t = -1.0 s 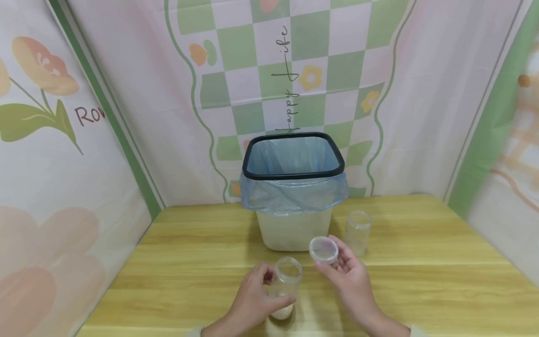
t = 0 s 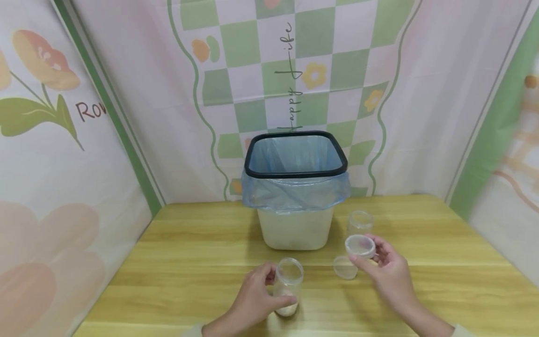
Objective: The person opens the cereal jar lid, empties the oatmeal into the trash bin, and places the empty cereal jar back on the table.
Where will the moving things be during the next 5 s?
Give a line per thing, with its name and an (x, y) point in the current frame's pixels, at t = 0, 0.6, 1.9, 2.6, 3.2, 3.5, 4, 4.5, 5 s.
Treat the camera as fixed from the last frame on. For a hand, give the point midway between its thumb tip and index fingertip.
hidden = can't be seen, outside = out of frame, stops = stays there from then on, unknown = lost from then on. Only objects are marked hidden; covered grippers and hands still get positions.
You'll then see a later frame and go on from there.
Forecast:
clear round jar lid: (360, 246) (374, 246) (379, 256) (375, 259) (374, 260) stops
right hand: (369, 246) (382, 245) (388, 258) (387, 260) (384, 263) (384, 266) (384, 256) (369, 261) (339, 274)

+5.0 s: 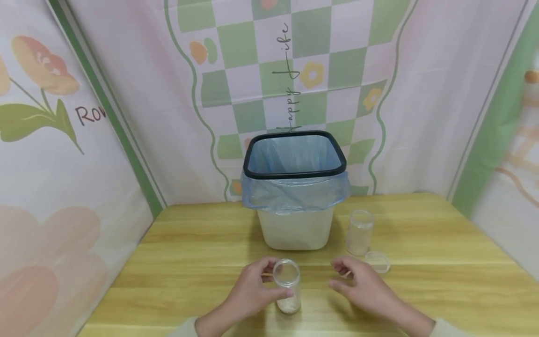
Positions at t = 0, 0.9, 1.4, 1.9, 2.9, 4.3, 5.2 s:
clear plastic cereal jar: (287, 286) (290, 284) (295, 283) (298, 283) (299, 283) (301, 281) (307, 275)
left hand: (300, 278) (298, 275) (297, 275) (298, 279) (295, 271) (269, 169) (276, 167)
right hand: (340, 273) (325, 277) (317, 281) (313, 287) (311, 285) (313, 286) (320, 280)

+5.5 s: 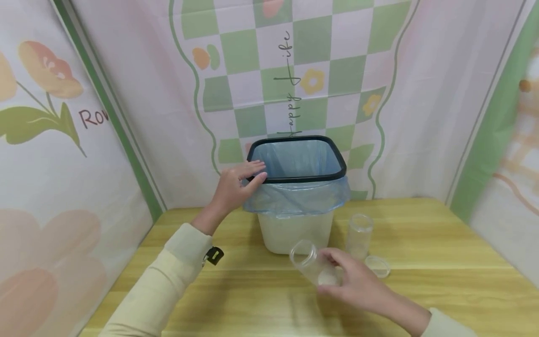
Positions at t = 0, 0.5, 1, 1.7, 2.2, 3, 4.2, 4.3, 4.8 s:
clear plastic cereal jar: (316, 266) (338, 242) (358, 198) (369, 140) (347, 123) (325, 133) (316, 147) stops
right hand: (328, 273) (348, 249) (368, 208) (383, 151) (366, 128) (347, 127) (333, 135) stops

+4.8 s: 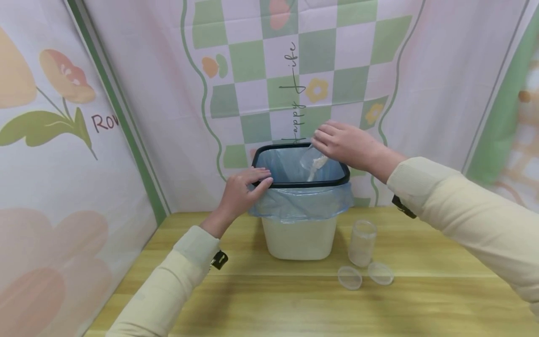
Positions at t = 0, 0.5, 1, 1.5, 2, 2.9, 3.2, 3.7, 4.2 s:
clear plastic cereal jar: (318, 153) (318, 151) (314, 150) (312, 153) (308, 142) (310, 140) (311, 136) (308, 154) (306, 145)
right hand: (334, 141) (326, 144) (319, 150) (316, 155) (313, 148) (313, 146) (315, 144) (315, 153) (312, 146)

